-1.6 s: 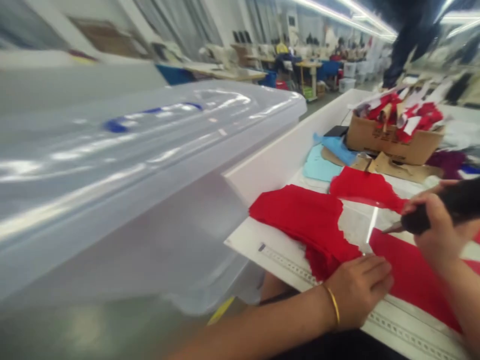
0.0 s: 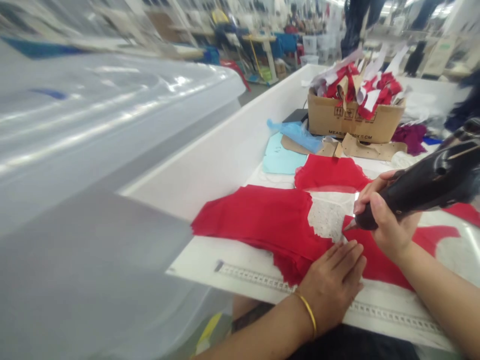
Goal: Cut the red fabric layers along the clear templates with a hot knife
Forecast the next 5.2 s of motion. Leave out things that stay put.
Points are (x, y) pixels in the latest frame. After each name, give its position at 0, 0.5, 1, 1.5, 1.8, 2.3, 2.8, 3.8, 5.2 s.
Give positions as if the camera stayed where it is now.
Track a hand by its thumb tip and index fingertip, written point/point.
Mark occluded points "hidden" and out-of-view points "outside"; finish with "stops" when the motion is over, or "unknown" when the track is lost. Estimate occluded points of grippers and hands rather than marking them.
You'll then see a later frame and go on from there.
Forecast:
black hot knife: (424, 186) (431, 200) (440, 222) (442, 233) (447, 218) (441, 181) (442, 180) outside outside
left hand: (363, 281)/(365, 259) (367, 303)/(371, 279) (370, 309)/(371, 282) (367, 310)/(369, 287) (361, 300)/(368, 291) (378, 264)/(377, 247) (376, 262)/(373, 241) (415, 262)/(418, 252) (423, 275)/(426, 260)
right hand: (368, 195)/(381, 179) (383, 209)/(393, 190) (398, 224)/(406, 208) (395, 239)/(397, 220) (418, 221)/(423, 203) (401, 181)/(409, 172) (397, 181)/(409, 177) (469, 191)/(476, 181) outside

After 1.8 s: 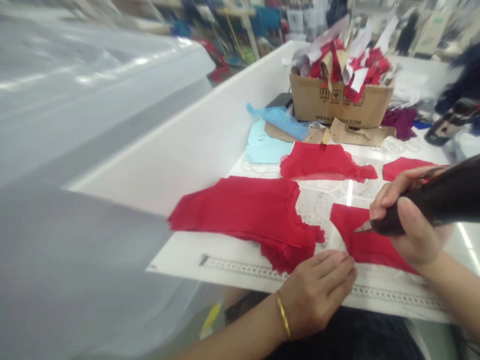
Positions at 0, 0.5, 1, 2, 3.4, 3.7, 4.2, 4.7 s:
black hot knife: (431, 200) (427, 163) (428, 163) outside outside outside outside outside
left hand: (347, 282)/(355, 274) (365, 248)/(364, 232) (364, 246)/(361, 227) (401, 243)/(404, 235) (408, 255)/(412, 241) (407, 255)/(412, 244) (368, 208)/(370, 205) (360, 238)/(346, 250)
right hand: (398, 202)/(404, 184) (385, 164)/(393, 154) (381, 164)/(393, 159) (452, 171)/(460, 162) outside outside outside (467, 196)/outside

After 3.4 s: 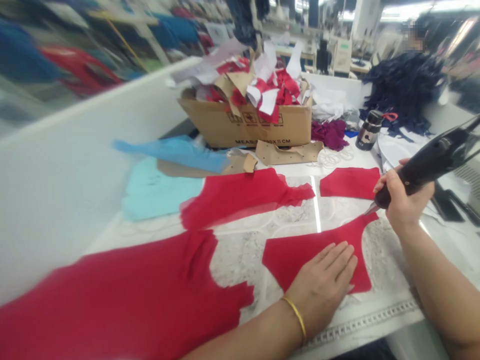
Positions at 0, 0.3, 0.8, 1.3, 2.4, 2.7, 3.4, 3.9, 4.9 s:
black hot knife: (425, 165) (427, 164) (430, 163) (439, 178) hidden hidden (442, 187) stops
red fabric panel: (321, 258) (321, 258) (331, 260) (316, 282) (112, 317) (146, 298) hidden hidden hidden
red fabric panel: (349, 182) (349, 182) (349, 182) (349, 182) (349, 182) (349, 182) (349, 182) (349, 182) (325, 240)
left hand: (352, 278)/(355, 258) (350, 279)/(356, 262) (305, 238)/(310, 232) (286, 292)/(271, 315) outside outside (281, 236)/(294, 226) (307, 227)/(315, 221) (298, 301)/(307, 282)
right hand: (386, 169)/(399, 166) (385, 169)/(399, 165) (391, 166)/(407, 165) (374, 213)/(382, 211) (208, 314)/(197, 337) (250, 325)/(249, 335) (345, 244)/(341, 249) (349, 254)/(348, 262) (345, 261)/(346, 272)

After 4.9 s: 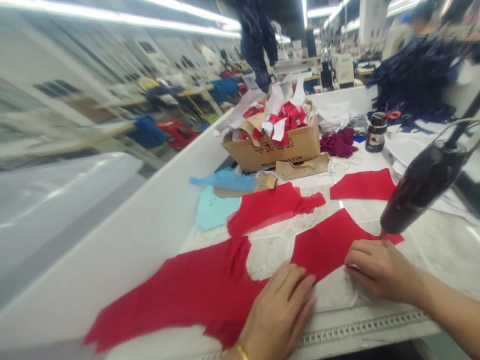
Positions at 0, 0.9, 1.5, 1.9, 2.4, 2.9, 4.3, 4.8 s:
red fabric panel: (334, 243) (324, 255) (331, 258) (331, 258) (331, 258) (331, 258) (331, 258) hidden
sheer red fabric panel: (270, 208) (270, 208) (270, 208) (270, 208) (270, 208) (272, 209) (335, 246) (328, 257)
left hand: (307, 295)/(316, 280) (385, 334)/(384, 278) (397, 286)/(412, 272) (385, 301)/(398, 287) (303, 212)/(308, 213) (311, 215)/(311, 220) (331, 245)/(326, 243) (278, 277)/(291, 283)
right hand: (348, 262)/(351, 272) (362, 274)/(357, 279) unknown

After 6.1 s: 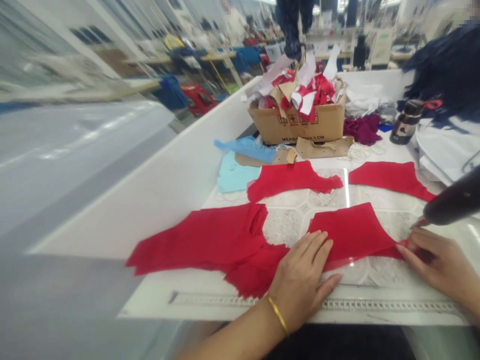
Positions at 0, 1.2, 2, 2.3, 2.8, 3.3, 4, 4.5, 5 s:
black hot knife: (455, 200) (455, 200) outside outside outside outside outside (433, 153) (440, 159)
left hand: (338, 271)/(331, 242) (387, 294)/(382, 254) (431, 320)/(425, 268) (429, 317)/(421, 266) (432, 318)/(420, 266) (432, 319)/(421, 265) (384, 272)/(378, 233) (377, 266)/(369, 227) (377, 266)/(368, 227)
right hand: (402, 242)/(419, 261) (441, 234)/(447, 216) (457, 205)/(479, 199) (458, 206)/outside (475, 211)/outside (469, 214)/outside (453, 197)/outside (386, 158)/(401, 152) (389, 161)/(409, 150)

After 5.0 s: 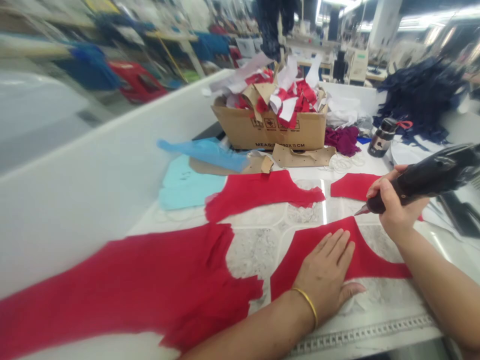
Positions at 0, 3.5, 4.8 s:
black hot knife: (421, 179) (328, 224) (339, 197)
right hand: (378, 181)/(396, 170) (273, 234)/(298, 207) (283, 217)/(290, 209)

